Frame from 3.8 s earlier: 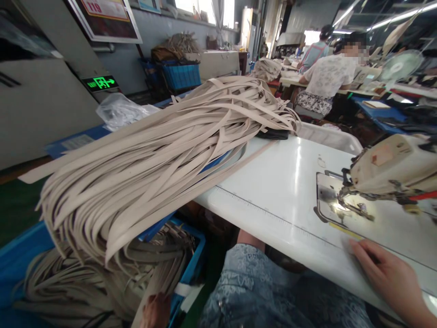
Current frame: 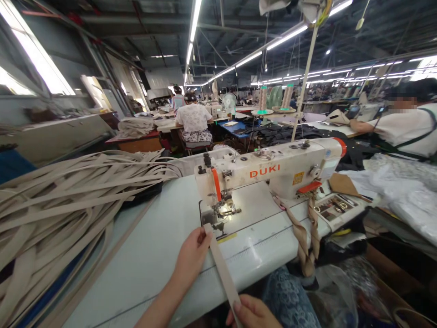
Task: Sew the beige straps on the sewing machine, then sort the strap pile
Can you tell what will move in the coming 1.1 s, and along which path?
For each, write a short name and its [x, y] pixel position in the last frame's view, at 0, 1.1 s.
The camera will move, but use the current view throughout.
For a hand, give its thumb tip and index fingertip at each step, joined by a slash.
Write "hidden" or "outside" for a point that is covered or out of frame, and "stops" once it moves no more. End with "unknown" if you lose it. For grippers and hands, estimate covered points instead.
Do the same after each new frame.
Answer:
beige strap: [222, 268] [226, 258]
left hand: [211, 233]/[210, 235] [215, 233]/[223, 226]

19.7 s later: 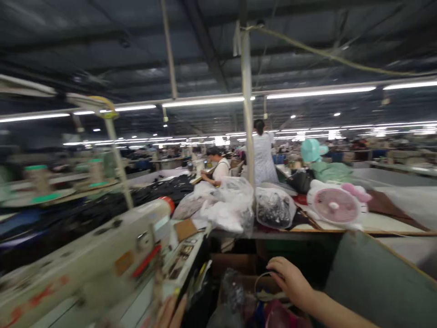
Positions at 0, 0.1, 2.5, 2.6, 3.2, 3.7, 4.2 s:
right hand: [270, 269]/[264, 269] [225, 310]/[222, 317] unknown

